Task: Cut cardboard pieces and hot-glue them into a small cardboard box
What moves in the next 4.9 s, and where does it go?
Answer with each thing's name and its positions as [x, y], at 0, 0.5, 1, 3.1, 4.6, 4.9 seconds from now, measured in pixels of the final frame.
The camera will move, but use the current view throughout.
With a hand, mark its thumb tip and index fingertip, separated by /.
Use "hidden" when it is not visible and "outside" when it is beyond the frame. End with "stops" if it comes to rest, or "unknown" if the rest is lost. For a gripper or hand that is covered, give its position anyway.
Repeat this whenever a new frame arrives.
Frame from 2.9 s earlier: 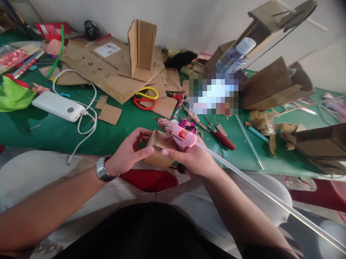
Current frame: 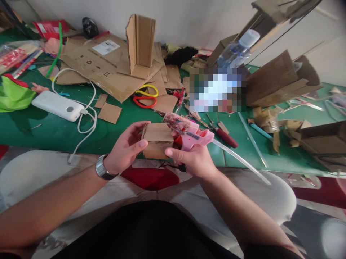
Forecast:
small partly assembled cardboard box: [155, 146] [156, 149] [155, 149] [154, 149] [148, 137] [148, 138]
left hand: [147, 141]/[150, 124] [151, 144]/[152, 128] [149, 147]/[151, 125] [151, 147]/[151, 124] [155, 155]/[147, 120] [155, 157]/[148, 121]
right hand: [167, 141]/[171, 135] [161, 146]/[168, 136] unknown

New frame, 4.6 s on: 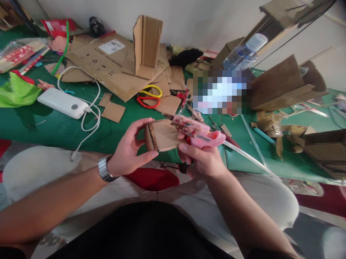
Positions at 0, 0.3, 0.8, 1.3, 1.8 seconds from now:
small partly assembled cardboard box: [151, 137] [151, 138] [129, 115] [128, 117] [134, 121]
small flat cardboard panel: [165, 135] [164, 136] [165, 126] [165, 130] [165, 130]
pink hot glue gun: [198, 133] [196, 134] [188, 130] [193, 126] [197, 125]
left hand: [157, 155]/[151, 120] [158, 157]/[152, 122] [111, 109]/[123, 101] [108, 104]/[129, 102] [114, 108]/[132, 107]
right hand: [177, 143]/[180, 138] [173, 145]/[176, 139] [172, 135]/[170, 133] [182, 147]/[179, 134] [183, 150]/[181, 128]

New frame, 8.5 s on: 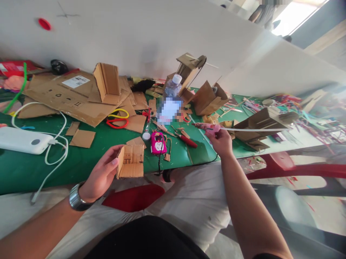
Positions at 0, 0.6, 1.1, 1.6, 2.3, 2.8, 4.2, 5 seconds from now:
small partly assembled cardboard box: [130, 161] [131, 161] [131, 161] [130, 159] [114, 152] [110, 152] [133, 165] [112, 139]
pink hot glue gun: [210, 129] [198, 131] [195, 134] [183, 131] [187, 131] stops
scissors with red and yellow handles: [116, 118] [116, 118] [116, 118] [116, 118] [114, 122] [128, 129] [155, 146] [149, 156]
left hand: [119, 156]/[125, 148] [120, 156]/[125, 148] [120, 157]/[125, 148] [118, 156]/[125, 146] [91, 145]/[112, 138] [91, 139]/[112, 139] [114, 171]/[131, 149] [98, 142]/[110, 125]
right hand: [204, 133]/[208, 130] [193, 132]/[197, 130] [193, 132]/[196, 135] [184, 129]/[183, 130] [121, 125]/[122, 121] [134, 132]/[131, 130] [141, 155]/[150, 153] [146, 157]/[148, 161]

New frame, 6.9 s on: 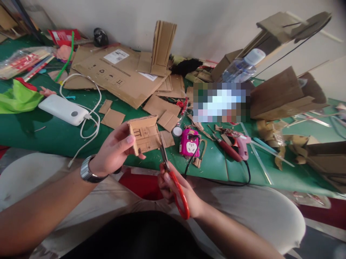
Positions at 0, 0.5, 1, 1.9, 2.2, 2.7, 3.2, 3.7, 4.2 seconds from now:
small partly assembled cardboard box: [144, 135] [144, 134] [144, 135] [146, 137] [148, 141] [148, 140] [149, 143] [150, 145] [153, 148]
left hand: [134, 135]/[142, 125] [135, 135]/[144, 126] [135, 134]/[144, 124] [140, 138]/[147, 128] [142, 142]/[147, 133] [140, 142]/[147, 133] [143, 145]/[150, 134] [143, 146]/[149, 136] [146, 149]/[150, 141]
right hand: [165, 171]/[162, 175] [163, 169]/[161, 175] [162, 170]/[160, 176] [163, 169]/[160, 177] [163, 168]/[163, 176] [164, 167]/[161, 177] [164, 165]/[162, 175] [163, 166]/[162, 175] [158, 169]/[161, 181]

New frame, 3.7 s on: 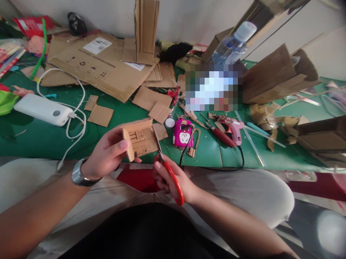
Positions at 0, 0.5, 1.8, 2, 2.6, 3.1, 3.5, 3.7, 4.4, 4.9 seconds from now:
small partly assembled cardboard box: [139, 139] [141, 141] [133, 144] [130, 146] [141, 139] [153, 162] [156, 154] [145, 145] [127, 127] [129, 131]
scissors with red and yellow handles: [165, 165] [165, 166] [170, 166] [169, 167] [177, 160] [177, 159] [182, 159] [175, 161] [162, 167] [162, 166]
left hand: [131, 140]/[138, 130] [133, 143]/[139, 135] [116, 145]/[140, 119] [113, 146]/[138, 122] [127, 140]/[138, 128] unknown
right hand: [154, 159]/[156, 167] [150, 162]/[155, 174] [157, 162]/[158, 168] [151, 168]/[158, 169] [163, 154]/[162, 155] [159, 154]/[164, 156] [165, 149]/[167, 157] [156, 161]/[160, 160] [151, 175]/[151, 167] [150, 171]/[151, 167]

